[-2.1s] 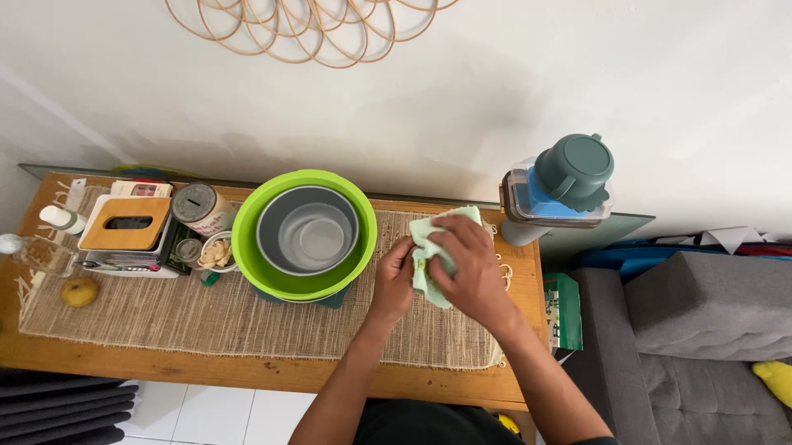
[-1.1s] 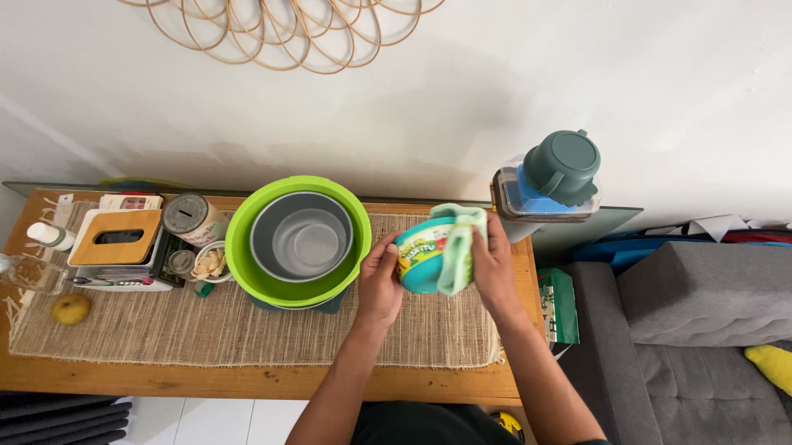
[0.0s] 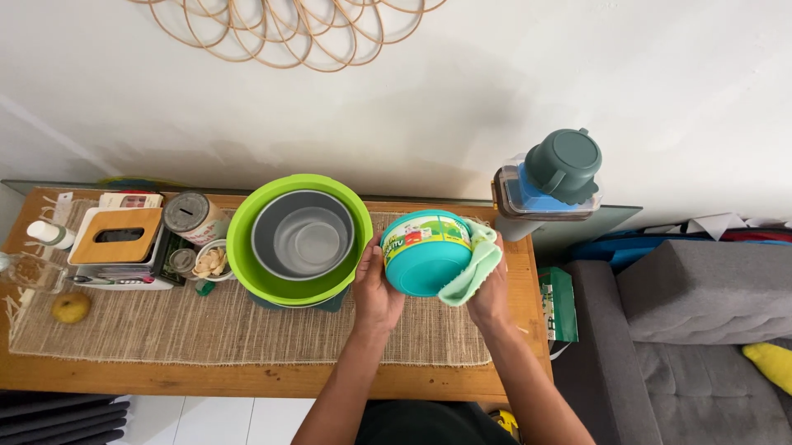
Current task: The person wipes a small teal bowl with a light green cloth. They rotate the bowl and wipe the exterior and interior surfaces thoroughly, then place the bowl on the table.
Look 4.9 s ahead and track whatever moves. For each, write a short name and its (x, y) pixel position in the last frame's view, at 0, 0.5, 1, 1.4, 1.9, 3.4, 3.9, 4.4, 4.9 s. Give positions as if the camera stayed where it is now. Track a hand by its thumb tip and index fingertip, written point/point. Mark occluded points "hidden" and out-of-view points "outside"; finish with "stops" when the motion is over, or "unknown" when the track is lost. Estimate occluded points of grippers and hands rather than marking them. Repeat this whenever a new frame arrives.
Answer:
small teal bowl: (428, 253) (436, 265) (440, 250) (442, 245) (447, 245) (433, 254) (441, 249) (446, 244) (437, 259)
light green cloth: (475, 263) (453, 271) (472, 246) (474, 242) (477, 245) (443, 244) (463, 243) (484, 243) (447, 246)
left hand: (377, 248)/(383, 235) (453, 295)/(434, 236) (444, 281)/(411, 231) (442, 275)/(409, 223) (448, 276)/(416, 225) (436, 272)/(413, 226) (443, 273)/(417, 225) (442, 277)/(409, 228) (445, 276)/(423, 228)
right hand: (481, 238)/(467, 232) (457, 248)/(447, 236) (490, 224)/(477, 209) (489, 222)/(480, 206) (494, 232)/(482, 208) (434, 255)/(429, 240) (473, 239)/(468, 219) (498, 238)/(491, 219) (439, 258)/(432, 246)

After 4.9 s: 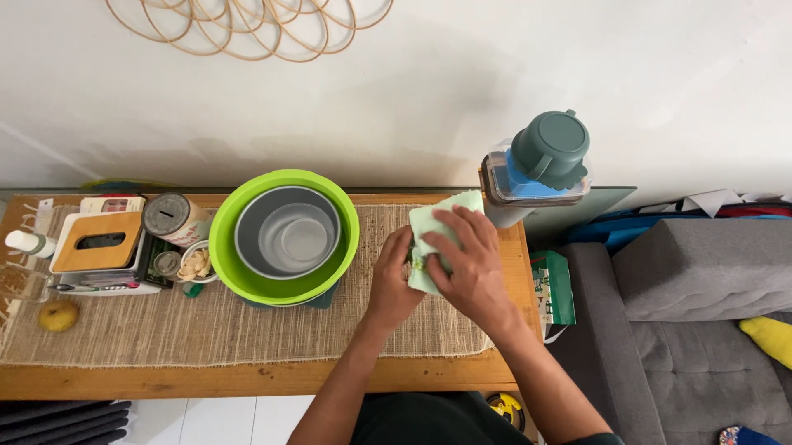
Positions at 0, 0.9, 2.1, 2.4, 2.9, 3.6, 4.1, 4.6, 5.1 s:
small teal bowl: (428, 251) (427, 243) (435, 224) (432, 237) (437, 235) (444, 230) (435, 239) (433, 237) (440, 225)
light green cloth: (438, 237) (440, 241) (475, 224) (440, 230) (467, 232) (480, 229) (450, 236) (447, 234) (479, 227)
left hand: (437, 268)/(413, 220) (439, 269)/(416, 220) (430, 253)/(396, 205) (442, 256)/(423, 210) (443, 264)/(410, 208) (439, 262)/(406, 211) (440, 261)/(416, 212) (438, 261)/(414, 211) (436, 257)/(405, 209)
right hand: (430, 251)/(422, 239) (443, 239)/(441, 221) (489, 210)/(478, 201) (434, 234)/(428, 225) (474, 214)/(466, 194) (496, 217)/(484, 205) (459, 226)/(452, 214) (451, 224)/(444, 212) (494, 211)/(483, 200)

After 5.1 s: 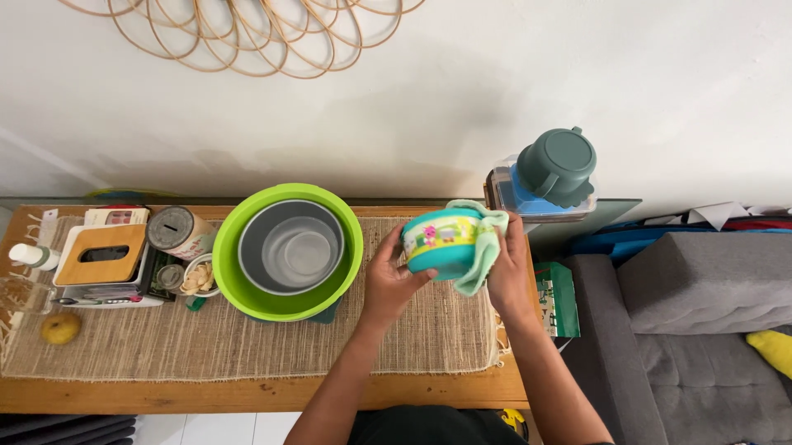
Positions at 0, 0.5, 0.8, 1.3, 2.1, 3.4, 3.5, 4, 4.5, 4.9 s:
small teal bowl: (443, 244) (433, 254) (445, 238) (436, 251) (433, 256) (424, 256) (424, 262) (438, 268) (431, 263) (436, 259)
light green cloth: (483, 245) (442, 250) (491, 247) (448, 250) (446, 256) (432, 299) (442, 280) (427, 264) (418, 272) (419, 242)
left hand: (439, 276)/(408, 226) (443, 270)/(424, 220) (439, 269)/(407, 222) (448, 278)/(425, 228) (441, 279)/(419, 233) (394, 256)/(389, 231) (394, 260)/(388, 234) (409, 268)/(405, 232) (399, 264)/(394, 232) (403, 266)/(397, 230)
right hand: (498, 229)/(487, 218) (438, 245)/(436, 234) (495, 223)/(483, 212) (454, 240)/(448, 230) (453, 245)/(448, 234) (438, 286)/(429, 273) (459, 262)/(455, 251) (426, 278)/(412, 258) (427, 276)/(421, 273) (415, 257)/(419, 251)

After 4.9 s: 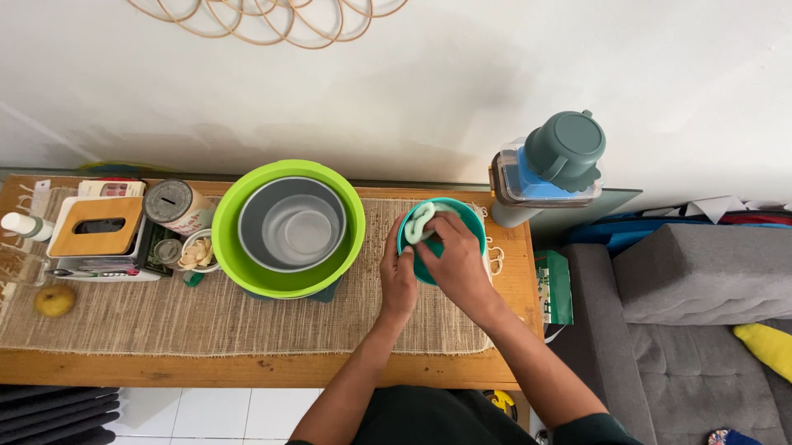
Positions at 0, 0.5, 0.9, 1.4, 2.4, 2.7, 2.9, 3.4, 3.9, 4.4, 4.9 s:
light green cloth: (424, 224) (422, 241) (435, 227) (436, 222) (421, 242) (445, 224) (429, 250) (432, 246) (436, 233) stops
right hand: (420, 239)/(425, 232) (426, 264)/(420, 258) (464, 243)/(445, 238) (429, 248)/(425, 228) (419, 265)/(413, 254) (445, 250)/(440, 241) (429, 272)/(424, 263) (444, 264)/(440, 256) (447, 252)/(440, 244) (440, 243)/(430, 237) (432, 252)/(417, 245)

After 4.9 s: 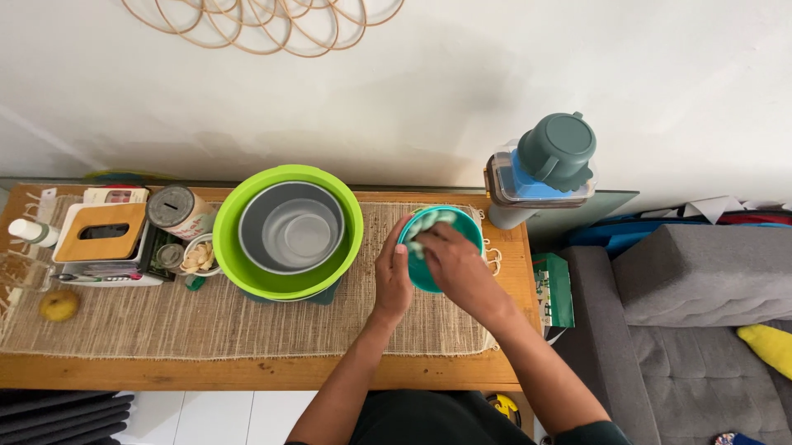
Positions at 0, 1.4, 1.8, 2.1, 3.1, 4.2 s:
light green cloth: (427, 230) (428, 247) (433, 228) (416, 251) (430, 246) (433, 226)
right hand: (425, 251)/(411, 245) (429, 267)/(436, 271) (435, 249)/(429, 244) (413, 265)/(410, 262) (433, 263)/(429, 261) (442, 244)/(432, 241)

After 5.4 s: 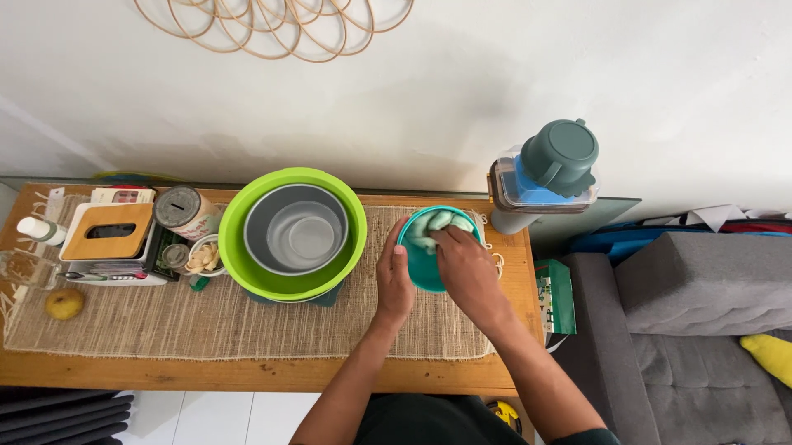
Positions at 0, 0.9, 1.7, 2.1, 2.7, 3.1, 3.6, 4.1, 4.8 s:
light green cloth: (436, 229) (424, 246) (435, 226) (418, 247) (420, 238) (432, 242) (435, 222) (439, 219) (437, 234)
right hand: (445, 247)/(432, 240) (421, 266)/(415, 262) (430, 248)/(419, 238) (417, 267)/(417, 268) (419, 262)/(416, 264) (438, 255)/(439, 257) (441, 245)/(437, 241) (438, 240)/(435, 235) (443, 253)/(440, 252)

